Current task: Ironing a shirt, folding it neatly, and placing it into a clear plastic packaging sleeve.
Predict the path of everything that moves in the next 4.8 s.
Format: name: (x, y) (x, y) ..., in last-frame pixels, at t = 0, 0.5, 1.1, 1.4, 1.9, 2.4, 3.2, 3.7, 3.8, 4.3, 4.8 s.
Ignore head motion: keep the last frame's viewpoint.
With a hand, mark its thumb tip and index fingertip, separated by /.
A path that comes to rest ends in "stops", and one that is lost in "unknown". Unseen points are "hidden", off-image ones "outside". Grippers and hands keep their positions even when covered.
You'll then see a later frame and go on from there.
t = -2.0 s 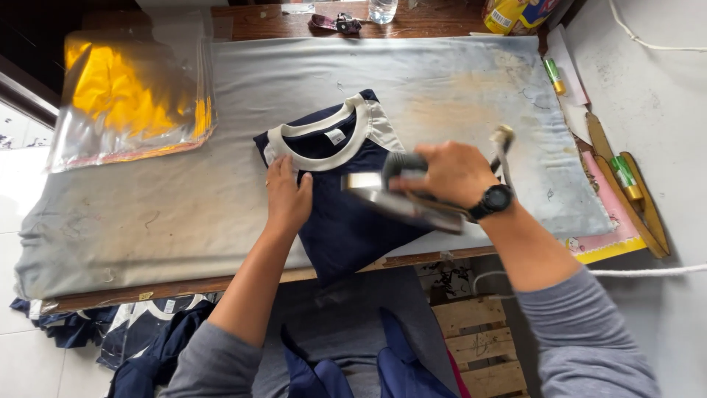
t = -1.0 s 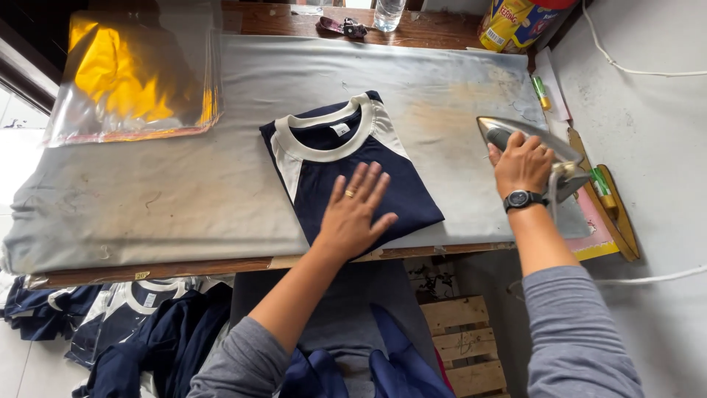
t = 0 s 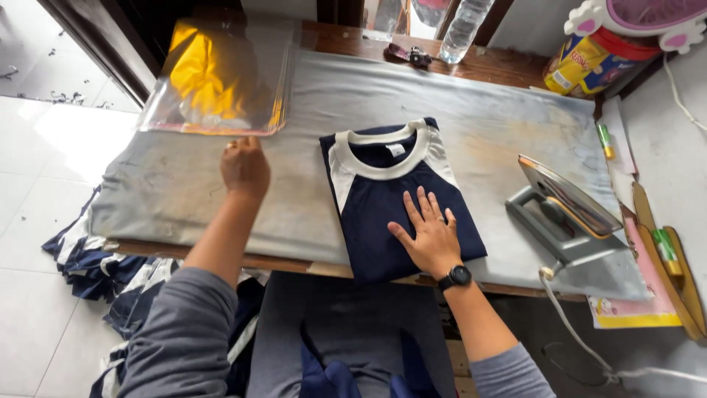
navy shirt with white collar: (400, 199) (403, 199) (401, 200) (404, 203) (404, 203) (404, 203) (387, 233) (388, 231) (389, 226) (371, 215) (369, 211)
clear plastic sleeve: hidden (225, 88) (230, 127) (260, 189) (285, 212) (273, 236) (223, 272) (194, 283) (189, 278) (180, 284) (194, 260)
left hand: (252, 154)/(254, 149) (246, 136)/(248, 137) (274, 158)/(273, 133) (333, 213)/(319, 195) (353, 259)/(349, 245) (306, 249)/(318, 255) (190, 255)/(175, 253) (167, 264)/(157, 259) (161, 260)/(164, 259) (151, 257)/(151, 251) (166, 150)/(205, 150)
right hand: (389, 226)/(405, 194) (390, 230)/(405, 198) (388, 226)/(403, 196) (352, 250)/(360, 219) (370, 245)/(363, 225) (440, 234)/(446, 221) (428, 330)/(422, 275) (449, 261)/(416, 253) (441, 252)/(416, 249) (363, 206)/(354, 220) (365, 213)/(361, 219)

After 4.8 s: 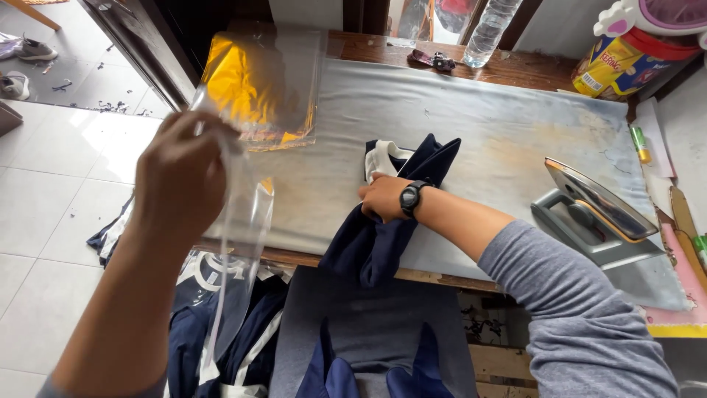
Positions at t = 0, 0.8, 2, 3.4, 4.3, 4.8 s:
navy shirt with white collar: (389, 212) (518, 332) (458, 329) (418, 236) (408, 228) (404, 236)
clear plastic sleeve: (226, 249) (390, 180) (440, 228) (393, 195) (386, 189) (389, 203)
left hand: (206, 148)/(240, 147) (334, 217)/(329, 212) (414, 292)/(486, 285) (383, 280)/(403, 265) (371, 286)/(392, 276) (374, 313)/(372, 301)
right hand: (385, 214)/(381, 220) (535, 335)/(520, 318) (479, 295)/(476, 278) (389, 245)/(392, 210) (395, 254)/(418, 210) (484, 255)/(491, 242)

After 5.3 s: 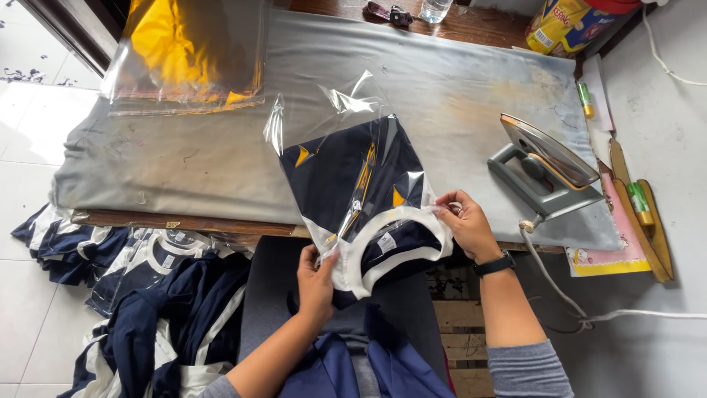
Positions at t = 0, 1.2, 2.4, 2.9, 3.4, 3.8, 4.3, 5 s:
navy shirt with white collar: (367, 205) (441, 116) (440, 115) (469, 146) outside (367, 131) (363, 140) (367, 140)
clear plastic sleeve: (351, 171) (424, 36) (449, 18) (445, 24) (392, 34) (360, 117) (361, 133) (360, 129)
left hand: (336, 251)/(327, 248) (318, 63)/(320, 57) (302, 40)/(314, 35) (307, 45)/(316, 50) outside (314, 168)/(312, 167) (321, 203)/(320, 191) (335, 193)/(346, 203)
right hand: (435, 209)/(437, 202) (535, 74)/(541, 72) (594, 70)/(609, 85) (637, 87)/(661, 84) outside (442, 160)/(448, 163) (426, 194)/(451, 183) (363, 184)/(366, 169)

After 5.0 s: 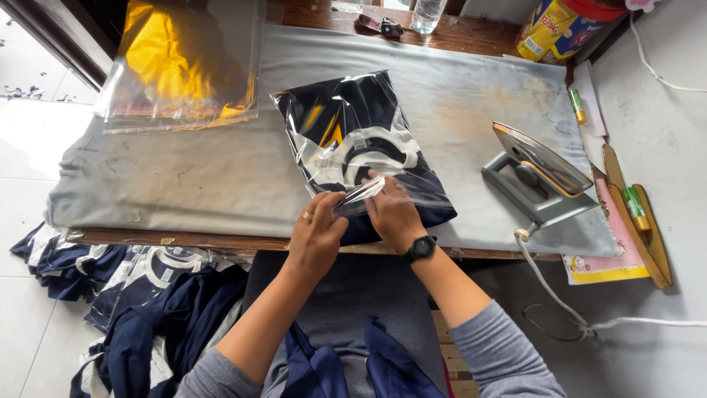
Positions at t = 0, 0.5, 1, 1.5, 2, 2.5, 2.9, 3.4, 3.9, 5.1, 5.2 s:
navy shirt with white collar: (362, 155) (359, 156) (369, 161) (377, 201) (382, 136) (383, 143) stops
clear plastic sleeve: (356, 144) (350, 134) (359, 136) (378, 184) (383, 115) (382, 128) (381, 131) stops
left hand: (332, 209)/(343, 218) (347, 189)/(355, 179) (346, 184)/(352, 179) (352, 241)/(353, 241) (353, 164)/(353, 169) (315, 205)/(324, 206) (318, 209)/(323, 206) (324, 213)/(327, 208) (321, 210)/(326, 202) (334, 206)/(329, 192) (333, 205)/(329, 191)
right hand: (360, 197)/(363, 183) (400, 165)/(401, 160) (403, 181)/(403, 180) (396, 260)/(397, 238) (405, 179)/(390, 168) (443, 218)/(429, 209) (436, 216)/(448, 206) (433, 210)/(454, 191) (431, 207)/(451, 203) (408, 192)/(423, 189) (416, 200)/(425, 192)

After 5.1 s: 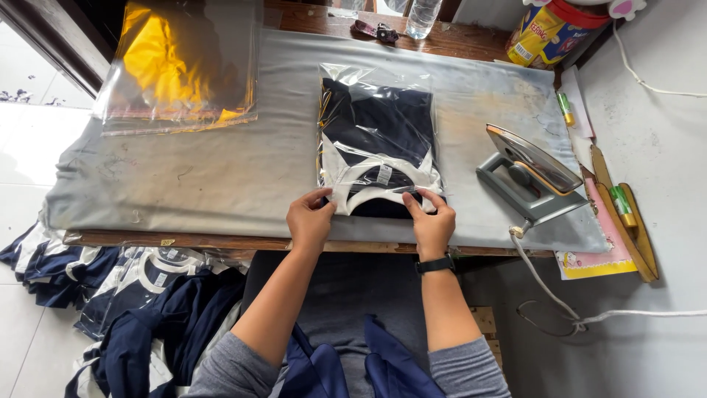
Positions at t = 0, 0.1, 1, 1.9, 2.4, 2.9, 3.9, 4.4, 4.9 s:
navy shirt with white collar: (378, 148) (379, 148) (376, 143) (373, 140) (359, 128) (364, 131) stops
clear plastic sleeve: (378, 136) (379, 136) (379, 136) (378, 134) (360, 126) (364, 131) stops
left hand: (333, 206)/(328, 192) (332, 205)/(328, 191) (367, 196)/(369, 190) (350, 192)/(364, 178) (342, 204)/(360, 183) (341, 199)/(346, 186) (341, 204)/(344, 200) (353, 196)/(360, 187) (342, 199)/(343, 198)
right hand: (405, 191)/(420, 188) (413, 199)/(422, 192) (380, 213)/(378, 194) (379, 200)/(383, 185) (368, 197)/(385, 154) (357, 217)/(364, 168) (384, 194)/(376, 170) (373, 166)/(388, 156) (373, 156)/(405, 148)

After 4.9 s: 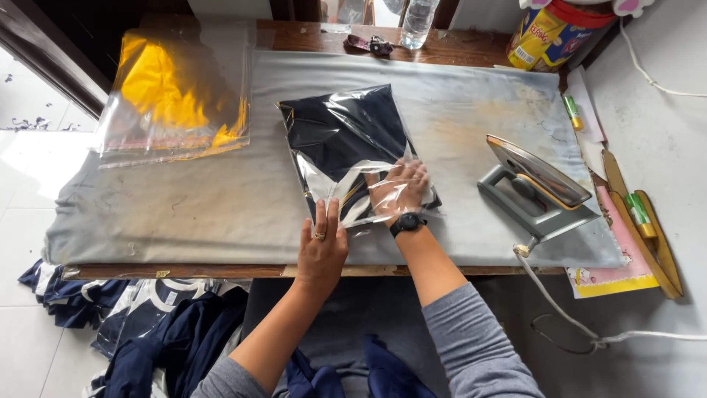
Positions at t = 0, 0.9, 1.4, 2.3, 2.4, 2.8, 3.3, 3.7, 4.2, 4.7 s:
navy shirt with white collar: (356, 155) (361, 157) (362, 159) (358, 160) (359, 160) (359, 158) (354, 165) (354, 167) (368, 223) (372, 242)
clear plastic sleeve: (356, 155) (361, 157) (362, 159) (357, 163) (359, 162) (359, 161) (354, 165) (354, 169) (368, 226) (372, 245)
left hand: (337, 223)/(338, 222) (334, 227)/(337, 224) (326, 226)/(327, 227) (315, 231)/(316, 223) (315, 232)/(315, 224) (317, 229)/(320, 227) (304, 232)/(306, 230) (306, 247)/(309, 248) (312, 322)/(336, 297) (355, 204)/(348, 179)
right hand: (370, 174)/(403, 163) (394, 173)/(428, 175) (360, 183)/(407, 167) (311, 220)/(306, 195) (312, 227)/(308, 207) (341, 221)/(369, 182) (374, 239)/(398, 217) (411, 247)/(417, 237) (458, 297)/(443, 294) (373, 218)/(378, 186)

